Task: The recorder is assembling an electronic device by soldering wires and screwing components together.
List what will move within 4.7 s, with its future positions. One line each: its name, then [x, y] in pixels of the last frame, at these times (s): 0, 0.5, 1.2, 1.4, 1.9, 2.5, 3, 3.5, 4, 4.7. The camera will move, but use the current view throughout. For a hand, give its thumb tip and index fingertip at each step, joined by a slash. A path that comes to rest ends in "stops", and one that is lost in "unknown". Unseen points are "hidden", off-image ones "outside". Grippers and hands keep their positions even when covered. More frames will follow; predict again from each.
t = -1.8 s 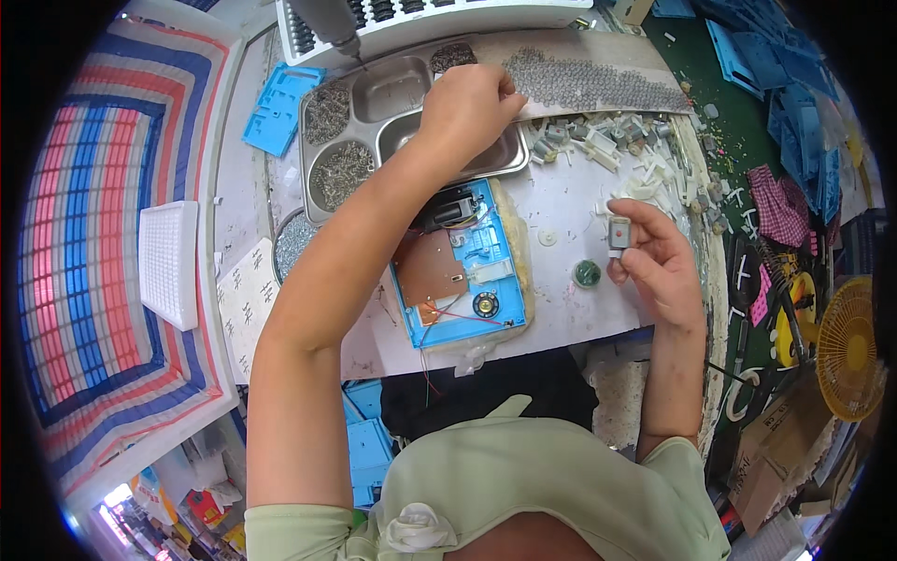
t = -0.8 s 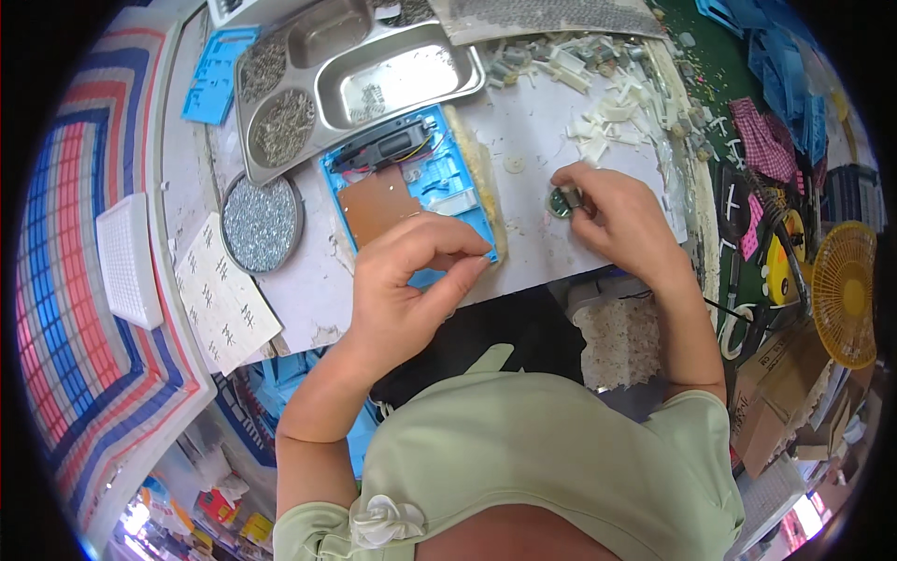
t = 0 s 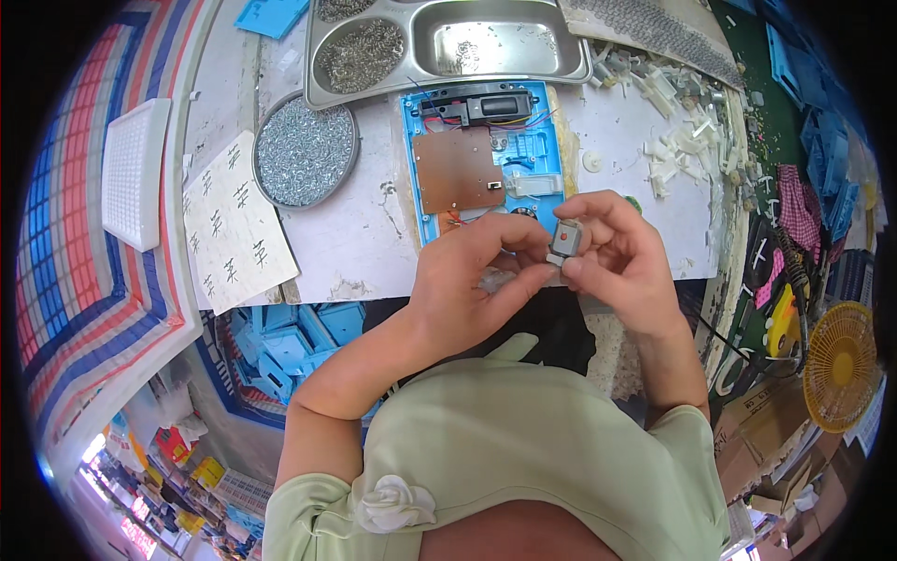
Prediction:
small grey motor: [565, 241] [562, 266] [599, 229] [610, 173] [565, 138] [535, 144] [529, 145] [523, 146] [539, 146] [539, 146]
thin red wire: [435, 126] [435, 126] [432, 136] [432, 138] [430, 144] [446, 153] [442, 154] [419, 154] [395, 156] [395, 156]
left hand: [541, 271]/[540, 240] [533, 273]/[528, 259] [504, 154]/[498, 118] [530, 142]/[539, 116] [413, 169]/[415, 157] [439, 185]/[439, 171] [443, 187]/[441, 172] [442, 162]/[434, 126] [516, 157]/[523, 141] [514, 145]/[517, 134]
right hand: [563, 266]/[554, 207] [555, 279]/[565, 257] [599, 241]/[610, 214] [609, 194]/[619, 163] [569, 157]/[569, 125] [554, 155]/[553, 124] [480, 147]/[474, 135] [535, 137]/[538, 124] [620, 151]/[622, 135] [800, 323]/[797, 307]

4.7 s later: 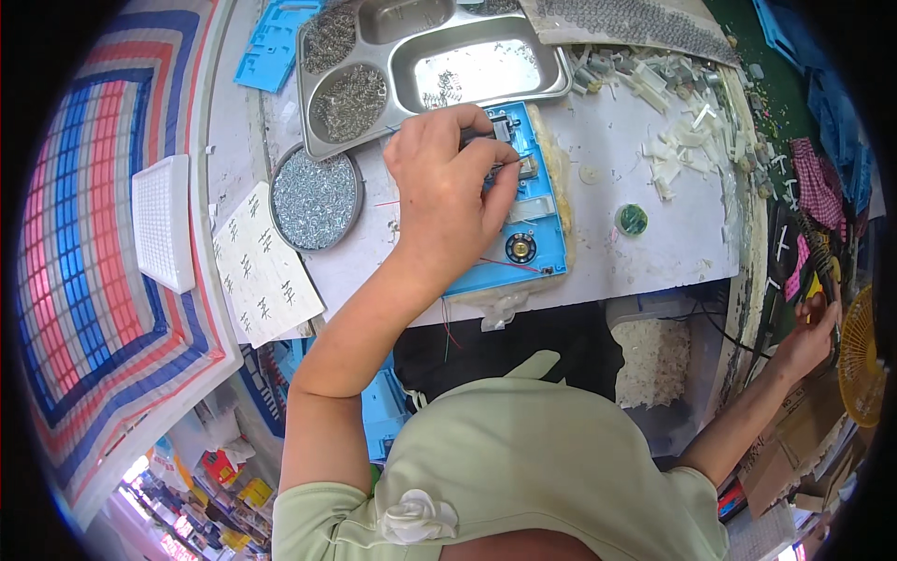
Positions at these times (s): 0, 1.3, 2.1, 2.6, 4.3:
black-handled soldering iron: [827, 280] [629, 204] [624, 201] [637, 200] [623, 219]
left hand: [504, 172]/[504, 161] [505, 172]/[508, 161] [507, 172]/[508, 163] [507, 172]/[508, 163] [509, 191]/[514, 176]
right hand: [830, 310]/[827, 293] [621, 255]/[630, 226] [620, 252]/[627, 225] [635, 251]/[642, 226] [617, 268]/[627, 244]

